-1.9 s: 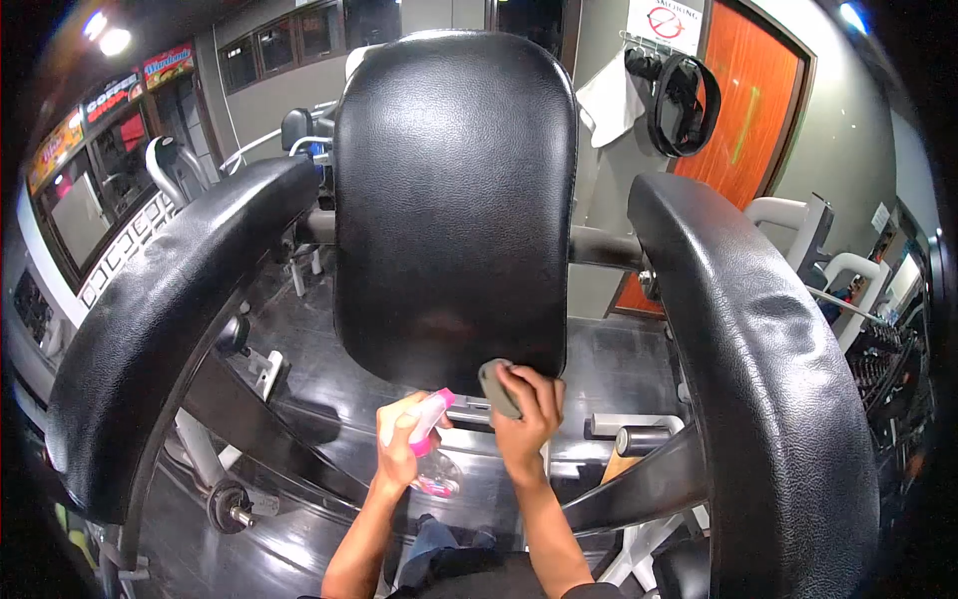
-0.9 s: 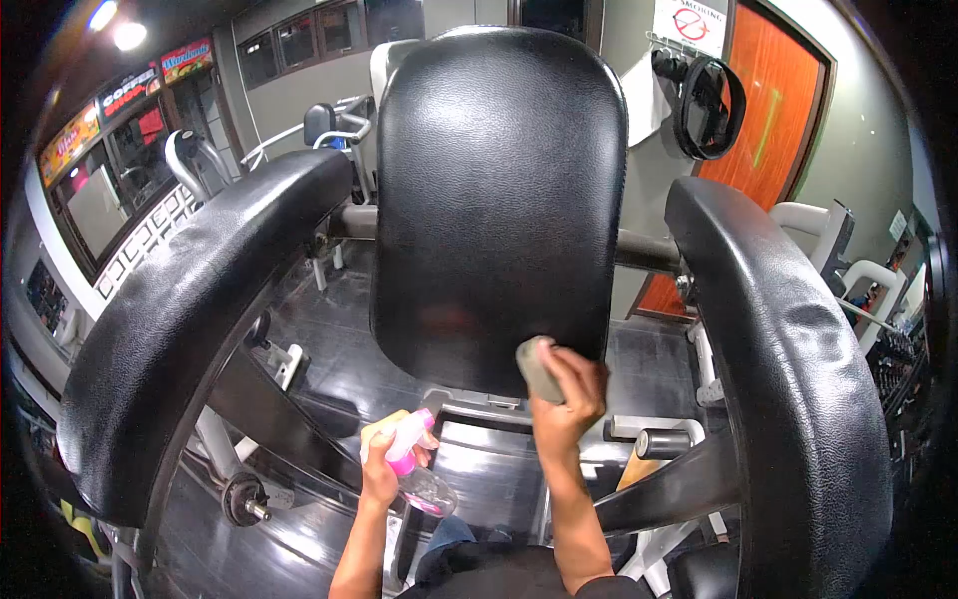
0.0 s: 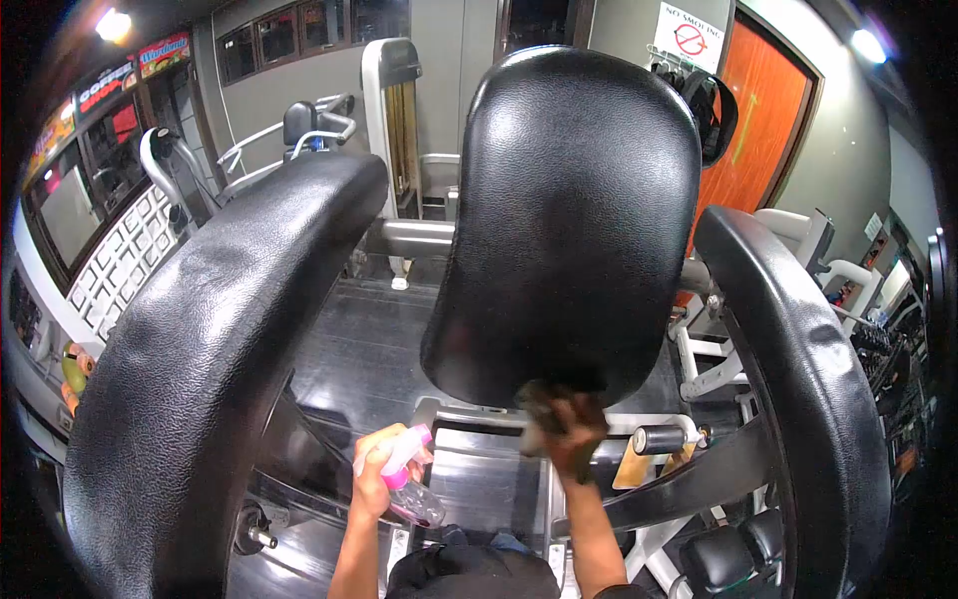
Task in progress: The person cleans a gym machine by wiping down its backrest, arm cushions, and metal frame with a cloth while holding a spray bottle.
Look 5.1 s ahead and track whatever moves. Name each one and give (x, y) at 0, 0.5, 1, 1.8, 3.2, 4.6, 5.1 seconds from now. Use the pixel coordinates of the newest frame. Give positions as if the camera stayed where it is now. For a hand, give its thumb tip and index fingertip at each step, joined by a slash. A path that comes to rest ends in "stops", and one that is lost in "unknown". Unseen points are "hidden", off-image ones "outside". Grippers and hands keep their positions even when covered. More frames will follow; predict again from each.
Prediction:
clear spray bottle with pink nozzle: (406, 485) (389, 476) (376, 475) (367, 475) (363, 500) (397, 503) (407, 494)
gray-green cleaning cloth: (539, 415) (482, 407) (449, 399) (491, 342) (449, 345) (446, 443) (520, 438)
left hand: (381, 439)/(422, 449) (364, 426)/(405, 437) (345, 421)/(391, 438) (340, 426)/(385, 431) (332, 456)/(377, 452) (370, 463)/(414, 471) (384, 446)/(424, 465)
right hand: (540, 408)/(544, 386) (475, 407)/(482, 391) (466, 403)/(443, 381) (452, 356)/(456, 352) (434, 360)/(431, 349) (464, 403)/(443, 394) (554, 425)/(541, 417)

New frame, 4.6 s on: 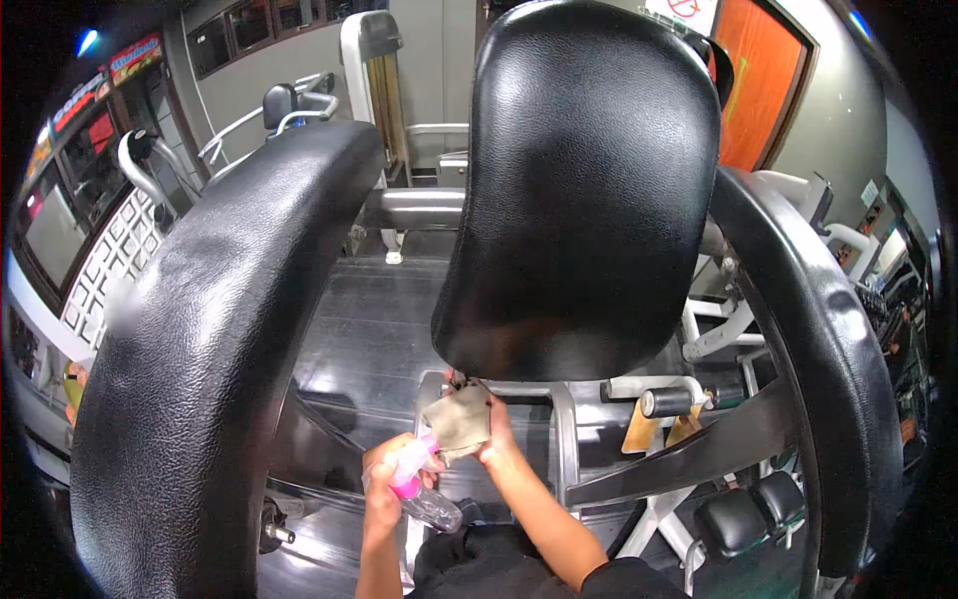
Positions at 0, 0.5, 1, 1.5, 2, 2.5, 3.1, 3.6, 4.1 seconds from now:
clear spray bottle with pink nozzle: (418, 493) (428, 482) (441, 472) (473, 465) (439, 469) (416, 475) (485, 448) (656, 369) (682, 333)
gray-green cleaning cloth: (460, 421) (535, 410) (542, 421) (569, 403) (581, 400) (530, 399) (504, 404) (698, 358) (705, 322)
left hand: (386, 453)/(432, 456) (399, 433)/(442, 448) (419, 422)/(455, 433) (458, 413)/(485, 435) (414, 419)/(448, 433) (384, 427)/(424, 437) (458, 389)/(493, 408) (696, 309)/(675, 316) (722, 267)/(695, 289)
right hand: (476, 378)/(453, 370) (570, 394)/(555, 387) (587, 393)/(564, 383) (579, 381)/(591, 382) (588, 386)/(602, 385) (515, 395)/(524, 379) (508, 404)/(501, 382) (701, 335)/(716, 322) (698, 318)/(720, 297)

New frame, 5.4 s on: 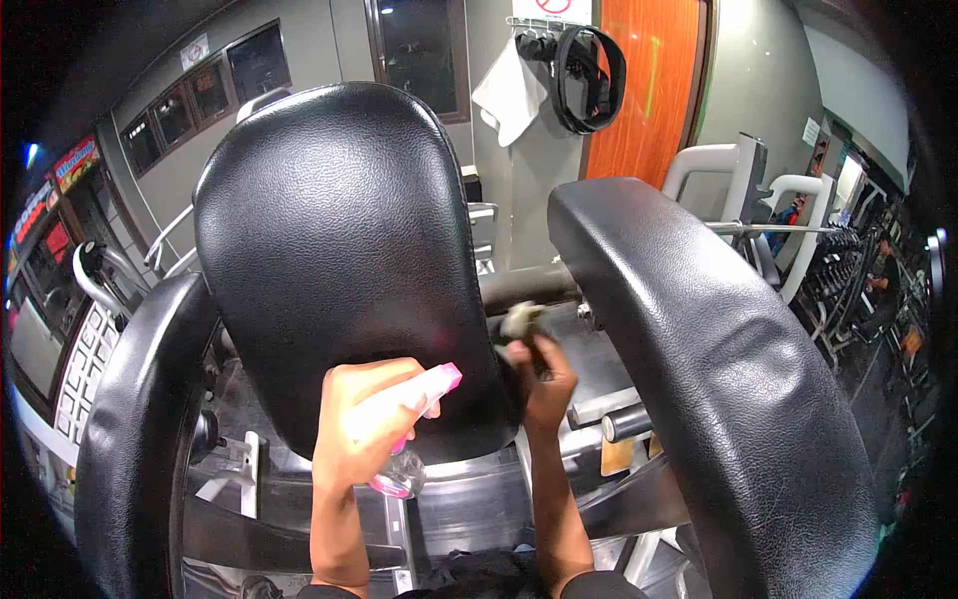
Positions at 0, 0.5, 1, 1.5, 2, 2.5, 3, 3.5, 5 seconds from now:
clear spray bottle with pink nozzle: (400, 445) (402, 446) (406, 447) (433, 355) (498, 291) (514, 301) (476, 288) (478, 289) (462, 307)
gray-green cleaning cloth: (518, 338) (525, 362) (541, 386) (628, 169) (778, 186) (748, 240) (655, 219) (661, 207) (603, 240)
left hand: (425, 387)/(429, 402) (428, 384)/(432, 397) (428, 365)/(446, 386) (488, 190)/(509, 229) (583, 175)/(576, 168) (605, 170)/(594, 170) (575, 134)/(549, 176) (585, 145)/(548, 219) (570, 146)/(558, 219)
right hand: (515, 340)/(524, 325) (548, 331)/(543, 330) (545, 375)/(550, 347) (575, 76)/(583, 59) (732, 159)/(725, 156) (719, 205)/(696, 200) (627, 197)/(618, 185) (653, 202)/(641, 187) (606, 241)/(583, 222)

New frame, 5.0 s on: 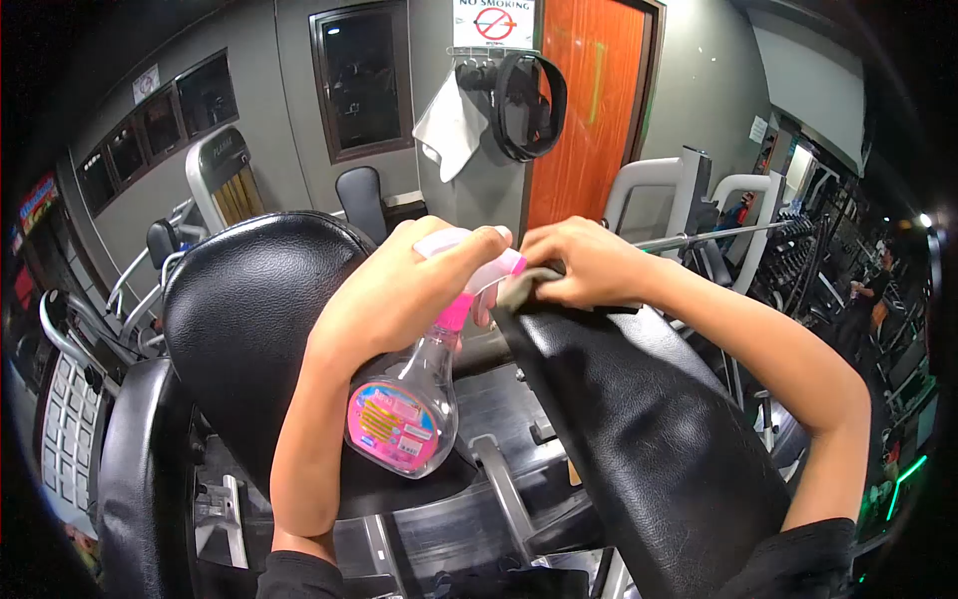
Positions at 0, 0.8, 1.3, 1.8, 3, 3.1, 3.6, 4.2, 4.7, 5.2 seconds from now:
clear spray bottle with pink nozzle: (422, 374) (460, 430) (459, 436) (458, 434) (464, 436) (460, 437) (472, 448) (468, 460) (484, 496) (500, 493)
gray-green cleaning cloth: (539, 289) (636, 346) (643, 299) (756, 367) (619, 341) (621, 377) (611, 364) (701, 496) (683, 490) (709, 412)
left hand: (501, 233)/(494, 290) (505, 315)/(518, 362) (492, 333)/(515, 380) (496, 334)/(527, 378) (485, 350)/(527, 367) (481, 352)/(525, 371) (483, 365)/(531, 391) (468, 374)/(529, 393) (521, 466)/(541, 476) (542, 469)/(560, 469)
right hand: (542, 290)/(521, 274) (635, 353)/(596, 337) (615, 286)/(612, 269) (705, 376)/(714, 351) (613, 343)/(607, 318) (626, 393)/(606, 361) (611, 369)/(606, 343) (697, 510)/(695, 478) (684, 502)/(683, 469) (706, 413)/(705, 384)

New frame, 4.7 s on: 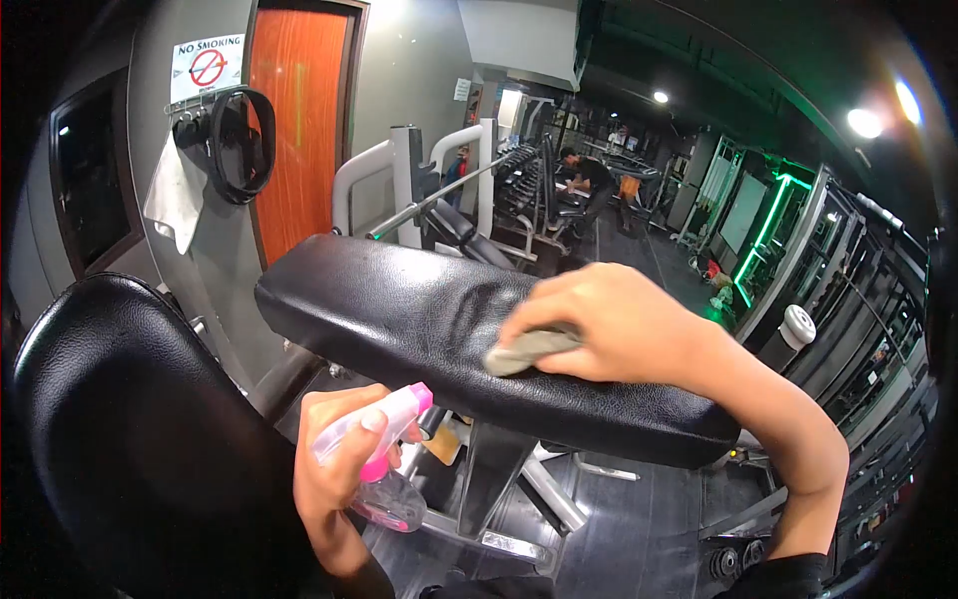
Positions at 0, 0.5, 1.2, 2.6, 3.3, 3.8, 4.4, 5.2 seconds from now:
clear spray bottle with pink nozzle: (380, 473) (391, 463) (399, 453) (450, 447) (543, 434) (541, 451) (543, 455) (547, 469)
gray-green cleaning cloth: (531, 350) (507, 292) (538, 278) (593, 392) (661, 364) (628, 295) (745, 332) (729, 430)
left hand: (385, 415)/(410, 427) (404, 408)/(420, 410) (401, 399)/(421, 391) (442, 334)/(485, 364) (578, 291)/(593, 346) (555, 313)/(580, 382) (563, 338)/(585, 378) (557, 350)/(586, 396)
right hand: (541, 358)/(517, 336) (504, 294)/(489, 274) (530, 269)/(521, 254) (601, 398)/(581, 379) (670, 371)/(673, 352) (642, 297)/(648, 290) (699, 346)/(699, 348) (735, 415)/(734, 391)

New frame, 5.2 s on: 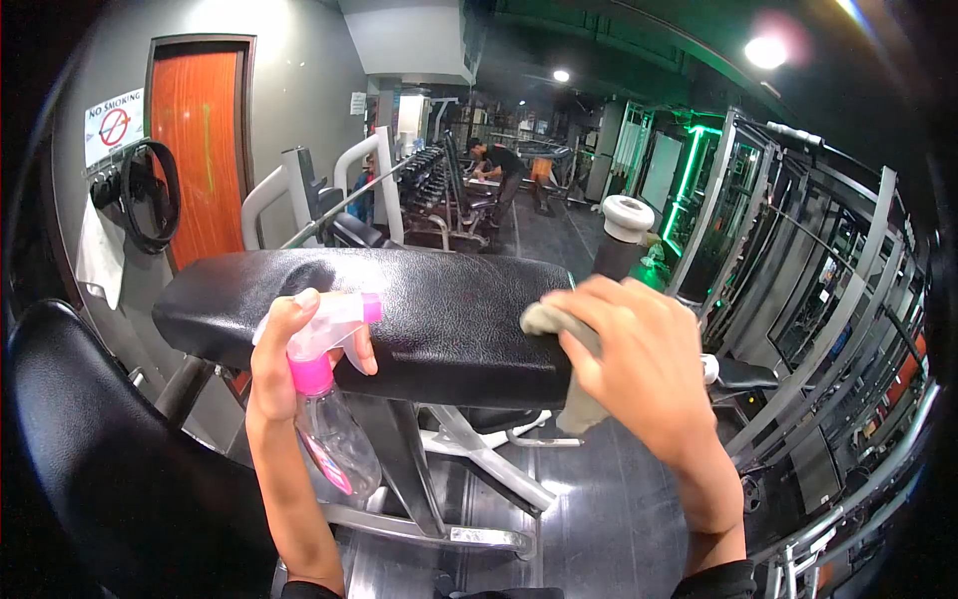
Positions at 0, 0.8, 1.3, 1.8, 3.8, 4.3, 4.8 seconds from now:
clear spray bottle with pink nozzle: (325, 404) (237, 517) (197, 489) (194, 487) (167, 506) (168, 509) (173, 516)
gray-green cleaning cloth: (572, 352) (371, 491) (290, 470) (257, 435) (175, 363) (197, 371) (224, 383)
left hand: (296, 284)/(362, 332) (177, 432)/(213, 440) (145, 391)/(170, 405) (151, 391)/(172, 420) (125, 431)/(155, 453) (124, 434)/(155, 453) (131, 441)/(161, 463)
right hand: (575, 333)/(563, 305) (370, 502)/(348, 473) (277, 433)/(272, 418) (243, 411)/(237, 403) (169, 372)/(157, 353) (198, 338)/(165, 332) (195, 367)/(180, 350)

